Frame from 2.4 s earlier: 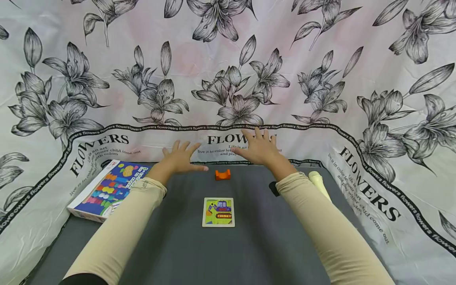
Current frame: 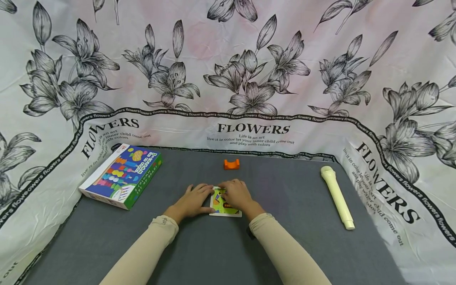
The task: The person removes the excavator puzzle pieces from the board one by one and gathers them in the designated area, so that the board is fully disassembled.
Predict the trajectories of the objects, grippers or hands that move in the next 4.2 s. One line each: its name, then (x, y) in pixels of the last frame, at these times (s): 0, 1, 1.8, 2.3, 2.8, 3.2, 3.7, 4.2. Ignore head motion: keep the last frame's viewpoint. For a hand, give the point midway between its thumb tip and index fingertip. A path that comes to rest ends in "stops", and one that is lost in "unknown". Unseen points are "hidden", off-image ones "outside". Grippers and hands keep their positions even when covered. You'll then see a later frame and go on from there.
green corner puzzle piece with excavator arm: (217, 193) (218, 194) (219, 192) (230, 186) (247, 192) (247, 193) (246, 194) hidden
right hand: (223, 190) (222, 190) (221, 188) (235, 182) (251, 188) (250, 188) (249, 189) (236, 188)

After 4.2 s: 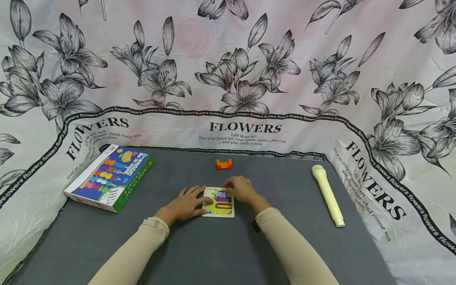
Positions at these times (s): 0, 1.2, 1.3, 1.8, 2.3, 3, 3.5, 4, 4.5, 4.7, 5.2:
green and purple edge puzzle piece: (219, 194) (218, 193) (218, 193) (218, 194) (217, 194) (217, 192) (217, 192) (217, 192) (218, 191) (226, 190) (252, 194)
right hand: (228, 188) (219, 192) (219, 191) (219, 190) (219, 191) (219, 189) (219, 190) (220, 190) (221, 186) (230, 185) (255, 190)

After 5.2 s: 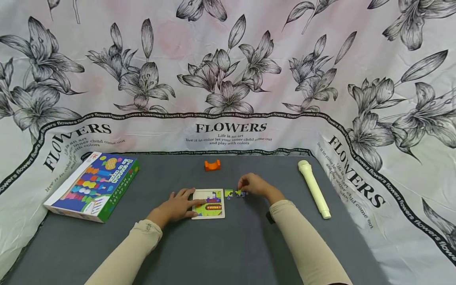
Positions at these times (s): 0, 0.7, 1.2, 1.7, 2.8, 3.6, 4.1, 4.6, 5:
green and purple corner puzzle piece: (217, 195) (217, 195) (217, 195) (217, 194) (216, 194) (226, 189) (247, 190) (252, 193) (251, 193)
right hand: (244, 189) (242, 190) (232, 189) (217, 194) (218, 193) (228, 184) (249, 185) (253, 188) (252, 189)

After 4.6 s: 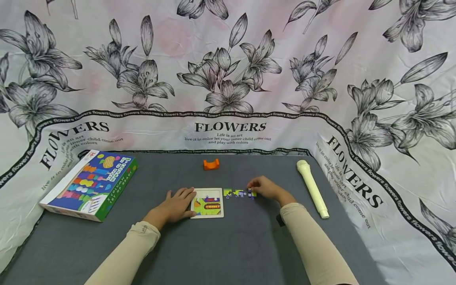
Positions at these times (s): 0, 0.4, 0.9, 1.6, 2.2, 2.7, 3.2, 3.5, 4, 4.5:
green puzzle piece with excavator bucket: (199, 203) (199, 203) (199, 203) (199, 203) (198, 202) (200, 200) (199, 200) (200, 199) (211, 197) (228, 201)
right hand: (253, 188) (251, 188) (224, 190) (201, 199) (201, 199) (200, 197) (200, 197) (200, 196) (214, 192) (230, 198)

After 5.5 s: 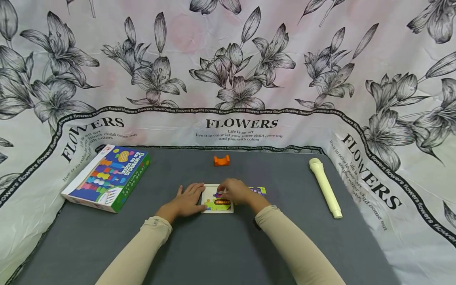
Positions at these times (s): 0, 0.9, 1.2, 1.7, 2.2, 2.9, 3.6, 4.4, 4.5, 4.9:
purple and red center puzzle piece: (218, 198) (218, 198) (218, 198) (218, 197) (218, 196) (219, 195) (238, 193) (250, 202) stops
right hand: (222, 193) (219, 196) (218, 196) (219, 192) (217, 191) (217, 190) (240, 188) (251, 194) (251, 195) (244, 191)

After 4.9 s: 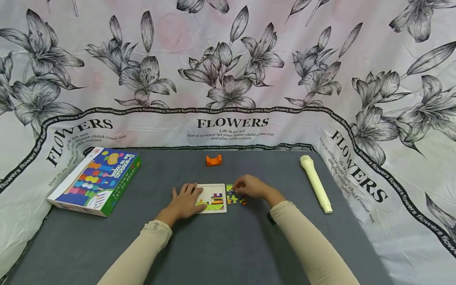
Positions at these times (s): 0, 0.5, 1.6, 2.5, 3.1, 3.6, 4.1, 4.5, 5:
right hand: (237, 190) (220, 196) stops

